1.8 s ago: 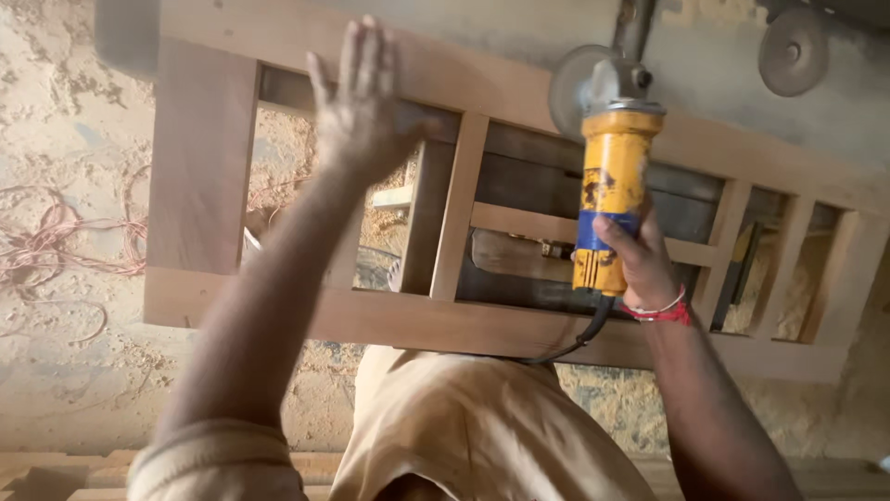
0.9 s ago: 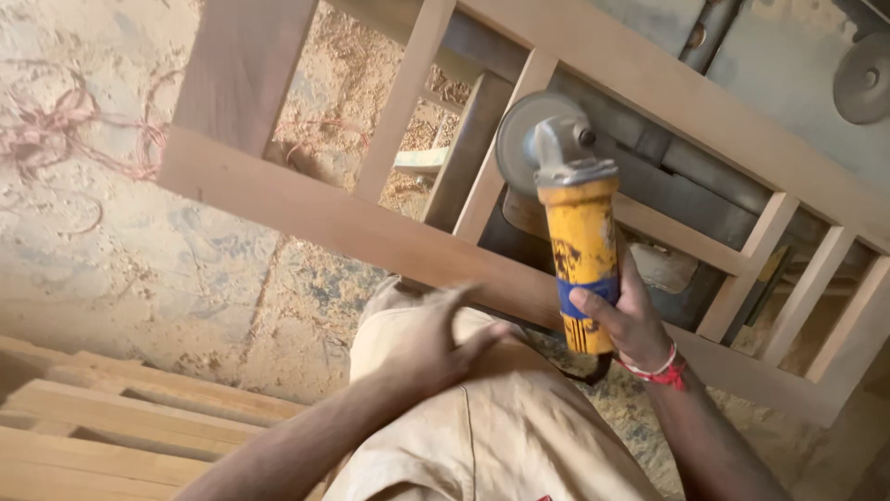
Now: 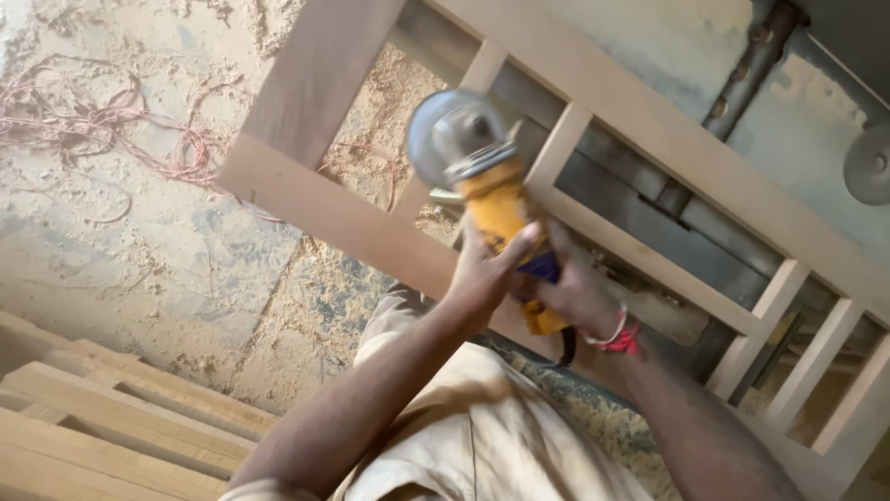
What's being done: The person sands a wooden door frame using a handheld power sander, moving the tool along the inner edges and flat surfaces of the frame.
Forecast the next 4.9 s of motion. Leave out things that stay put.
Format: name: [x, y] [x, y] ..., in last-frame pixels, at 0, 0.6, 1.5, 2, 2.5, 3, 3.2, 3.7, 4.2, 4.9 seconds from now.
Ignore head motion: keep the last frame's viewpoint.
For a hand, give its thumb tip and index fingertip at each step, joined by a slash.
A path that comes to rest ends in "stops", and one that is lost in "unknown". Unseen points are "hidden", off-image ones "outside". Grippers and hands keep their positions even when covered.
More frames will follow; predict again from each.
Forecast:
yellow corded disc sander: [495, 206] [490, 204] [506, 177] [667, 167] [641, 158] [519, 138] [498, 199] [512, 177] [428, 275] [604, 208]
left hand: [528, 231]/[499, 207] [525, 229]/[489, 205] [540, 206]/[512, 186] [558, 148]/[545, 49] [487, 194]/[487, 86] [553, 164]/[523, 168] [533, 218]/[501, 198] [547, 203]/[511, 184] [466, 307]/[436, 274] [638, 235]/[607, 214]
right hand: [509, 280]/[520, 214] [501, 281]/[503, 253] [519, 253]/[534, 178] [651, 219]/[678, 170] [623, 215]/[649, 169] [530, 218]/[547, 146] [510, 279]/[523, 220] [516, 253]/[528, 204] [458, 353]/[463, 291] [608, 282]/[603, 245]

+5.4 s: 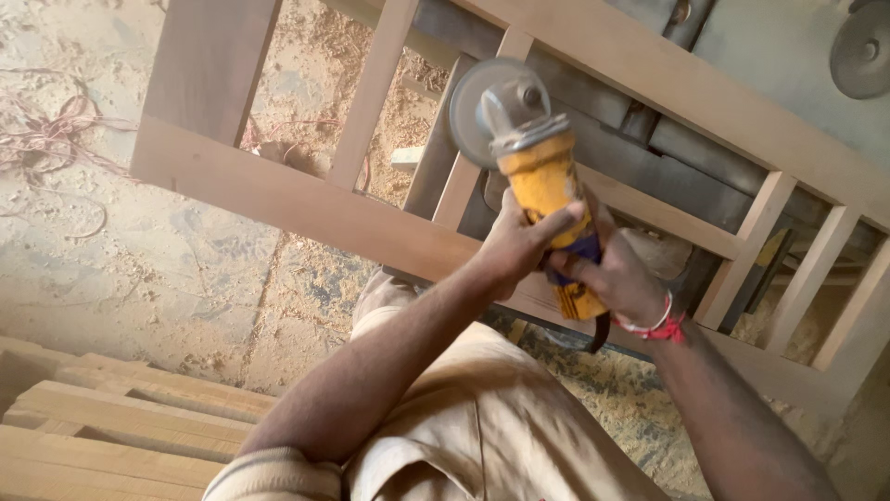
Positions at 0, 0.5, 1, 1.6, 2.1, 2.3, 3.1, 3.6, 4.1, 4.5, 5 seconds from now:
yellow corded disc sander: [542, 184] [479, 288] [528, 242] [703, 324] [790, 242] [772, 268] [748, 410] [868, 286] [841, 232] [882, 296] [791, 399]
left hand: [576, 208]/[560, 194] [514, 322]/[498, 287] [557, 274]/[529, 242] [745, 367]/[696, 321] [822, 271]/[760, 245] [814, 307]/[761, 275] [784, 459]/[748, 410] outside/[853, 303] [880, 257]/[814, 232] outside/[849, 298] [834, 438]/[799, 409]
right hand: [549, 257]/[557, 189] [512, 366]/[518, 299] [546, 324]/[560, 247] [707, 392]/[726, 332] [801, 303]/[792, 243] [786, 337]/[776, 272] [741, 467]/[751, 418] [868, 335]/[869, 289] [841, 283]/[851, 233] [887, 343]/[883, 308] [795, 448]/[784, 412]

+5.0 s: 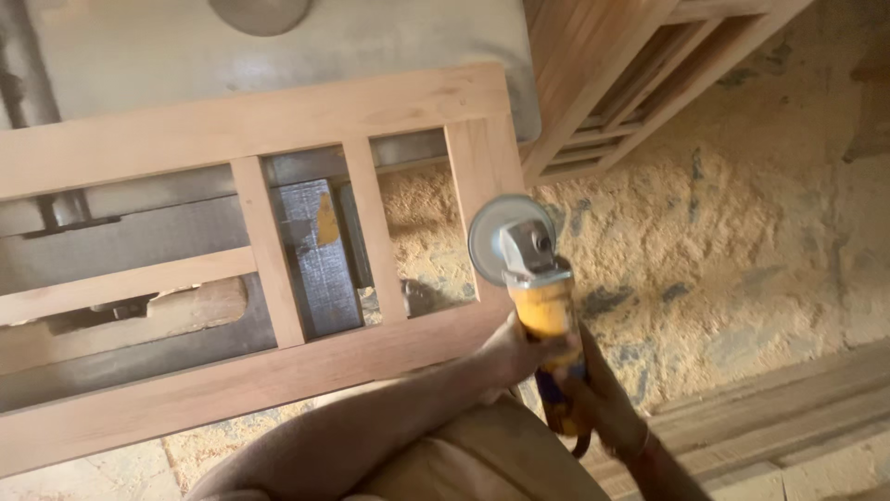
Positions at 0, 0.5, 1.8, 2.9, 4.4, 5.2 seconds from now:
yellow corded disc sander: [542, 309] [487, 144] outside outside outside [132, 478]
left hand: [576, 336]/[564, 310] [496, 150]/[483, 150] outside outside outside outside/[175, 474]
right hand: [559, 365]/[567, 316] [481, 196]/[495, 145] outside outside outside outside/[166, 454]

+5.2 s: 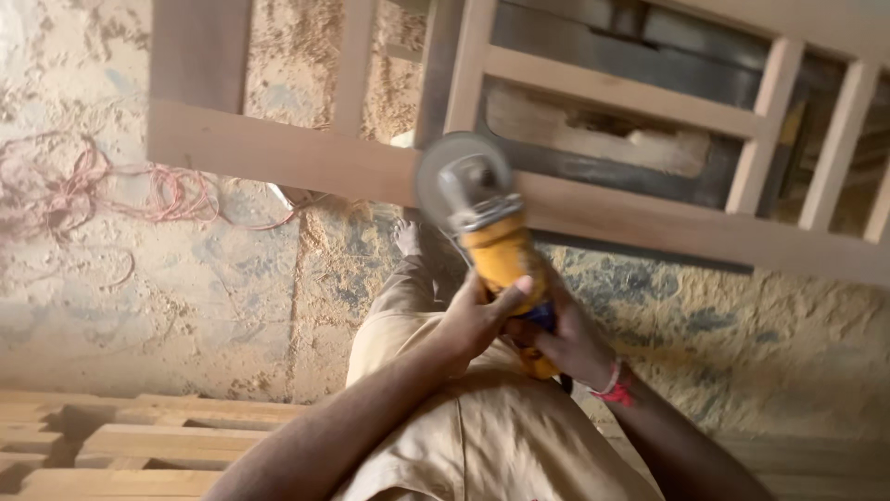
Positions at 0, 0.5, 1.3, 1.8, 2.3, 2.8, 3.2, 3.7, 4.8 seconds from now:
yellow corded disc sander: [498, 250] [689, 307] [247, 197] [477, 262] [644, 309] [711, 327] [730, 268] [783, 188] [689, 319]
left hand: [526, 281]/[512, 268] [316, 148]/[218, 67] [267, 222]/[282, 209] [499, 296]/[480, 261] [678, 341]/[641, 306] [742, 358]/[689, 329] [743, 294]/[697, 269] [805, 206]/[747, 191] [704, 346]/[668, 318]
right hand: [509, 325]/[526, 248] [669, 347]/[676, 319] [269, 277]/[294, 189] [469, 329]/[504, 264] [634, 364]/[651, 320] [693, 366]/[700, 346] [724, 298]/[732, 282] [766, 215]/[773, 208] [686, 344]/[688, 338]

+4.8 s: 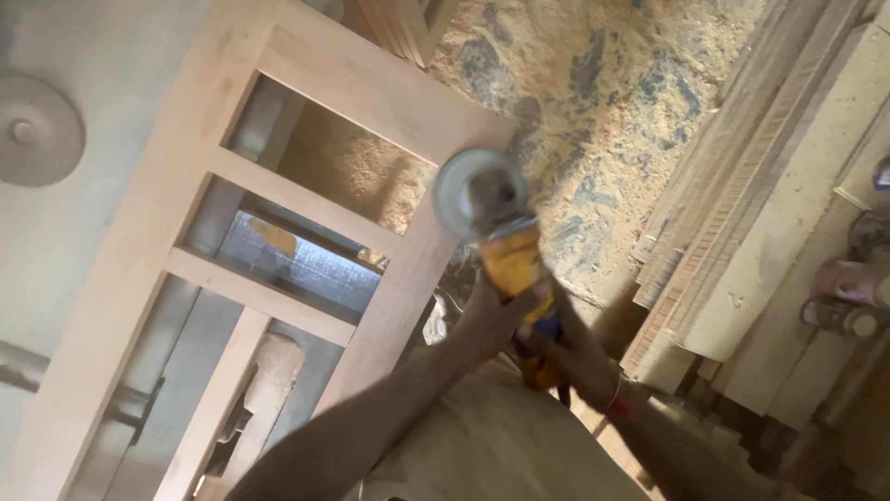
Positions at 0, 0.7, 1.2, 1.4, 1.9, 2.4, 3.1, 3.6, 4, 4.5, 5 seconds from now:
yellow corded disc sander: [512, 264] [307, 39] [190, 256] [207, 239] [375, 39] [246, 207] [56, 430] outside outside outside [103, 404]
left hand: [544, 288]/[510, 259] [324, 30]/[336, 52] [203, 252]/[228, 241] [232, 236]/[240, 223] [408, 26]/[412, 50] [267, 204]/[276, 201] [46, 446]/[97, 397] outside outside outside [95, 422]/[130, 377]
right hand: [522, 331]/[538, 269] [334, 103]/[332, 52] [257, 306]/[234, 226] [256, 285]/[225, 224] [410, 92]/[396, 33] [293, 263]/[273, 193] [109, 460]/[75, 407] outside outside outside [155, 433]/[132, 373]

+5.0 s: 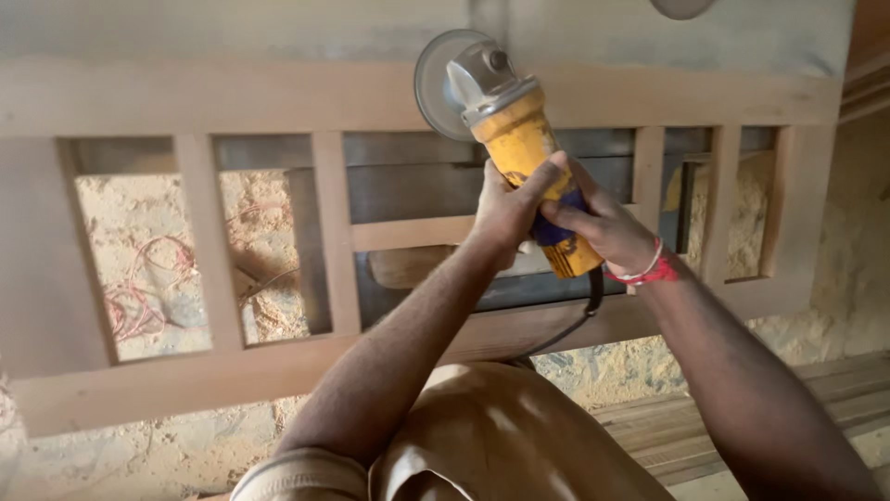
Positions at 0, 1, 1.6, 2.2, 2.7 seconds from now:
yellow corded disc sander: [517, 146] [731, 153] [828, 180] outside [783, 442]
left hand: [557, 158]/[523, 151] [780, 170]/[714, 164] [889, 198]/[811, 189] [786, 168]/[791, 90] [677, 145]/[680, 55]
right hand: [547, 205]/[542, 153] [752, 205]/[735, 169] [831, 229]/[816, 202] [859, 371]/[860, 355] [823, 419]/[789, 395]

